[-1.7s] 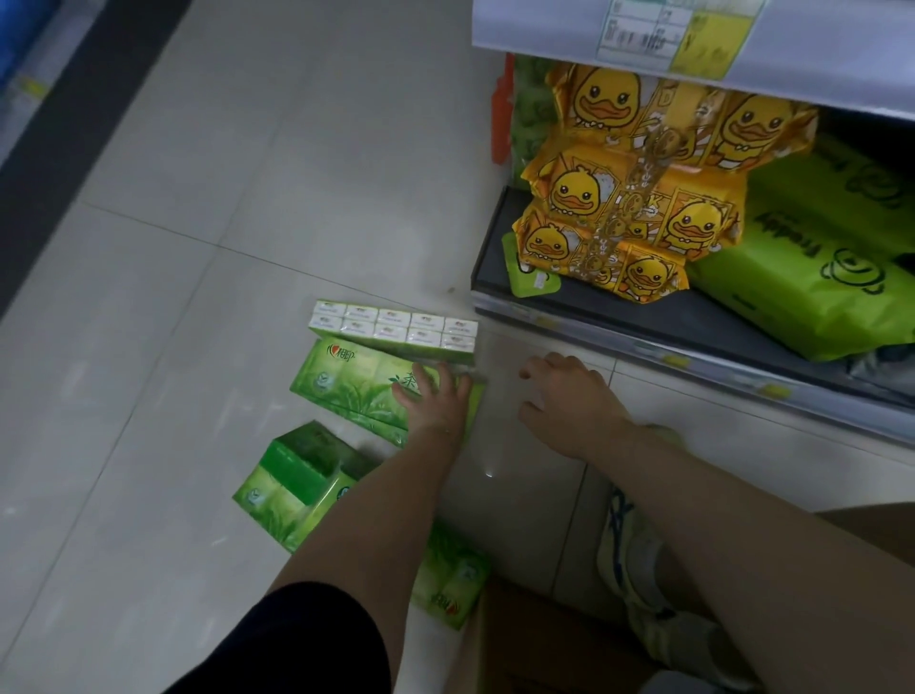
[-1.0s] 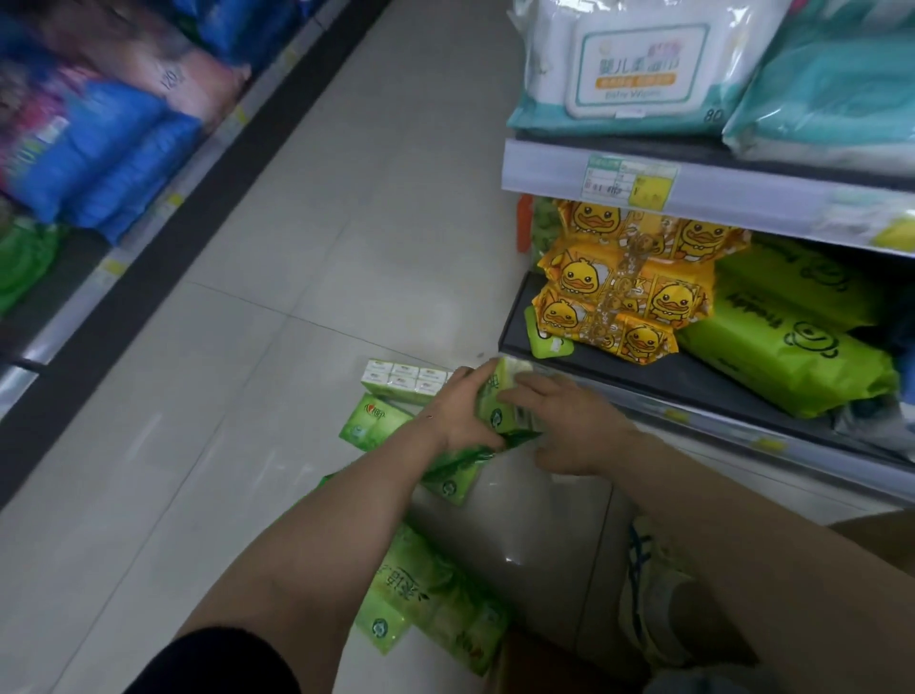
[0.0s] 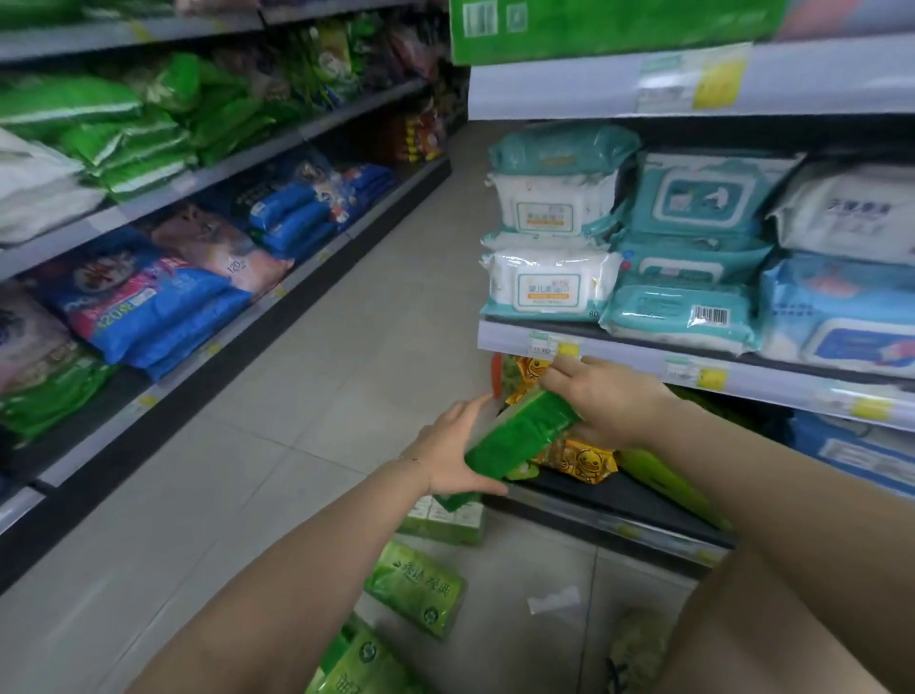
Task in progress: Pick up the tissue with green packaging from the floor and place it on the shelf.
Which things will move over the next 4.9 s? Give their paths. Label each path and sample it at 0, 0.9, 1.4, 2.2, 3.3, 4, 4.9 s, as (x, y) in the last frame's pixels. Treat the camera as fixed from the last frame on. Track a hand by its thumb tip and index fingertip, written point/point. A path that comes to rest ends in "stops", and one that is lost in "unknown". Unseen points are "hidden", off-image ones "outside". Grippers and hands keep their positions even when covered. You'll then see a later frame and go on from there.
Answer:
green tissue pack: (503, 444) (517, 153) (478, 50) outside outside stops
left hand: (511, 490)/(492, 391) (417, 191)/(415, 123) (377, 95)/(374, 31) outside (480, 233)/(488, 181) (434, 552)/(440, 513) (398, 663)/(384, 626)
right hand: (565, 420)/(539, 385) (593, 214)/(599, 99) (589, 95)/(560, 43) outside (543, 221)/(541, 187) (474, 522)/(468, 493) (457, 615)/(458, 586)

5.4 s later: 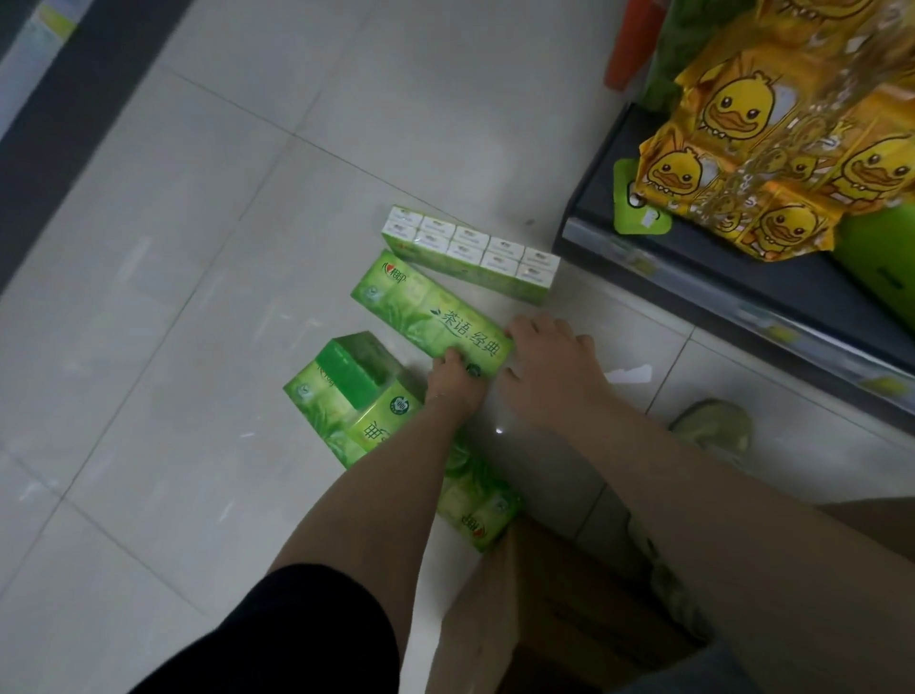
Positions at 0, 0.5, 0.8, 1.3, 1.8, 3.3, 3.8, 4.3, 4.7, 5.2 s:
green tissue pack: (433, 315) (441, 307) (455, 321) (487, 313) (556, 324) hidden hidden hidden hidden hidden
left hand: (481, 375)/(459, 358) (479, 359)/(455, 371) (506, 362)/(484, 385) (534, 307)/(544, 323) (575, 254)/(595, 278) unknown
right hand: (502, 359)/(508, 330) (555, 362)/(564, 338) (554, 360)/(561, 336) (547, 350)/(559, 310) (605, 314)/(562, 230) unknown

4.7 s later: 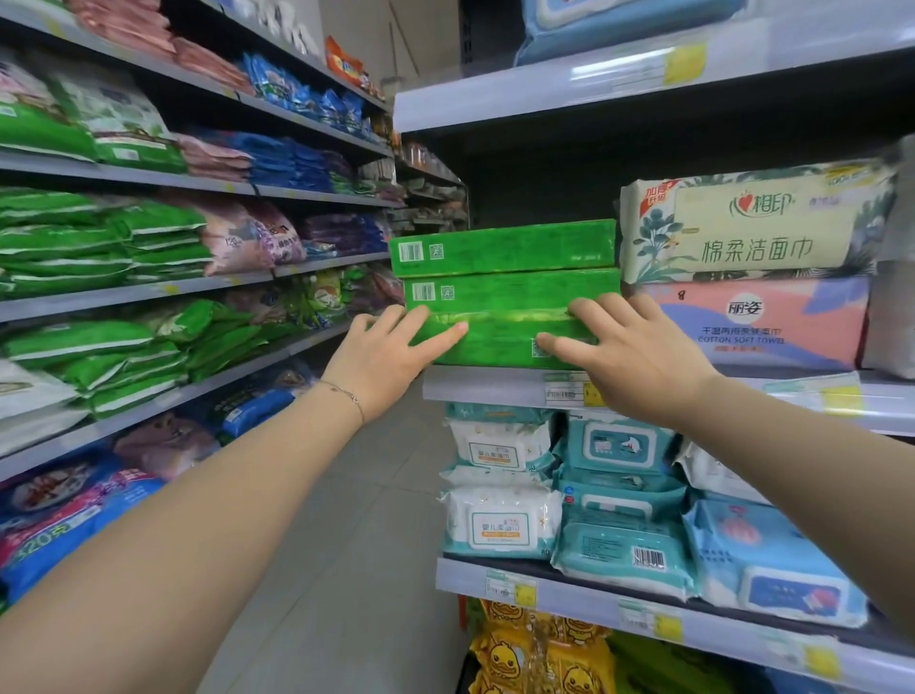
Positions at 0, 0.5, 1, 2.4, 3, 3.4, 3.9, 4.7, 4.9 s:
green tissue pack: (495, 338) (505, 333) (517, 333) hidden hidden hidden hidden hidden hidden
left hand: (396, 364)/(452, 322) (472, 350)/(484, 323) (483, 367)/(488, 341) outside/(430, 663) outside outside outside outside outside
right hand: (618, 365)/(556, 333) (589, 368)/(572, 341) (582, 382)/(598, 372) outside/(445, 673) outside outside outside outside outside

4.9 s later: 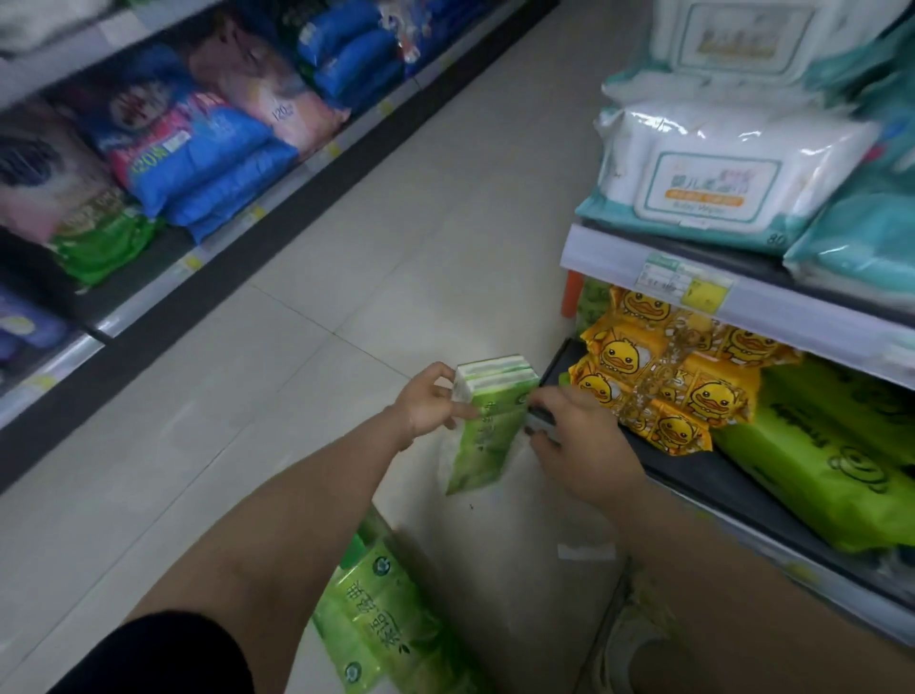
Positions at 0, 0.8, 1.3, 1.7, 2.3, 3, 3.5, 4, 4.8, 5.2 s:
green tissue pack: (488, 424) (507, 369) (615, 287) (666, 91) outside outside outside outside outside hidden
left hand: (481, 413)/(459, 390) (541, 296)/(550, 255) (583, 286)/(532, 183) (565, 315)/(499, 241) outside outside outside outside (564, 333)/(560, 281) (496, 436)/(486, 396)
right hand: (537, 431)/(529, 402) (575, 312)/(608, 201) (737, 122)/(793, 13) unknown

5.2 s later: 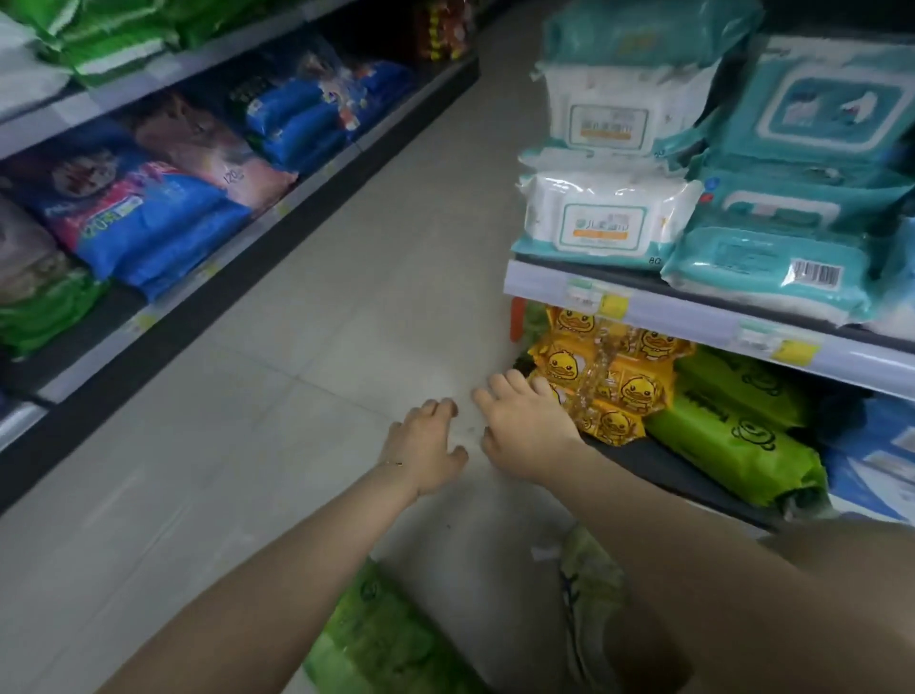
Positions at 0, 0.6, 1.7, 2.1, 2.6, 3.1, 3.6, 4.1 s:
green tissue pack: (393, 644) (393, 644) (393, 644) (393, 644) (399, 588) (424, 573) (423, 549) (411, 525)
left hand: (466, 441)/(453, 408) (392, 575)/(372, 552) (382, 624)/(383, 615) (403, 627)/(399, 629) (451, 657)/(417, 671) (459, 633)/(438, 645) (456, 603)/(446, 608) (427, 528)/(434, 551)
right hand: (493, 443)/(488, 407) (432, 511)/(426, 484) (435, 571)/(433, 544) (432, 570)/(432, 545) (441, 563)/(438, 538) (446, 551)/(447, 530) (449, 541)/(451, 518) (460, 508)/(463, 481)

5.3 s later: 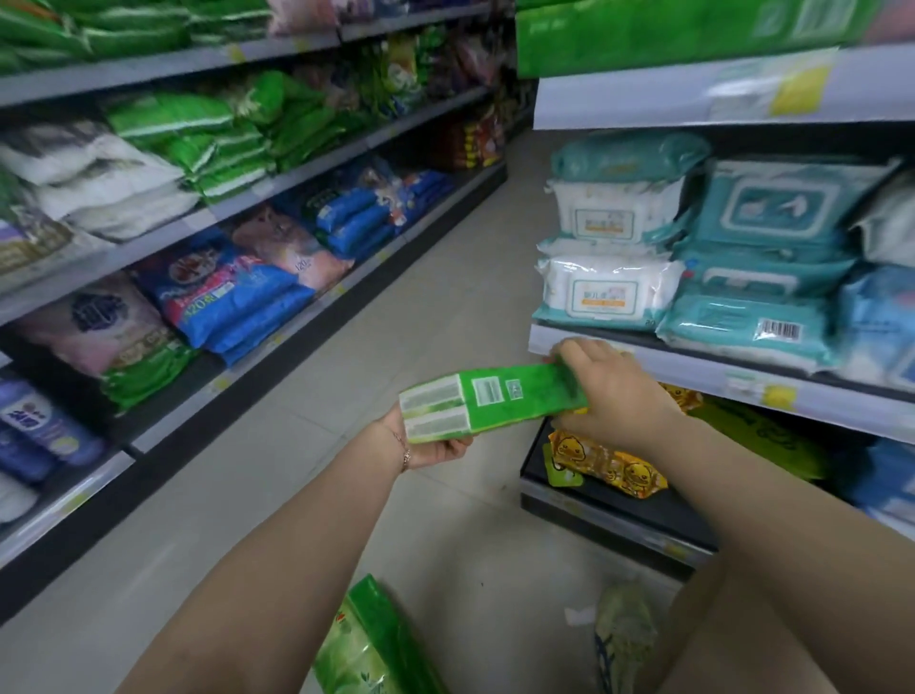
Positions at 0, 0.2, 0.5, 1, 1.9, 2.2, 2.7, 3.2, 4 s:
green tissue pack: (500, 399) (514, 372) (577, 311) (659, 144) outside outside outside outside hidden
left hand: (461, 393)/(473, 403) (468, 344)/(490, 372) (420, 282)/(484, 311) (485, 194)/(483, 180) outside outside outside (526, 151)/(523, 119) (472, 432)/(467, 404)
right hand: (553, 419)/(549, 360) (558, 386)/(569, 340) (589, 343)/(600, 288) (669, 196)/(672, 98) outside outside outside (652, 127)/(641, 74) (519, 461)/(511, 427)

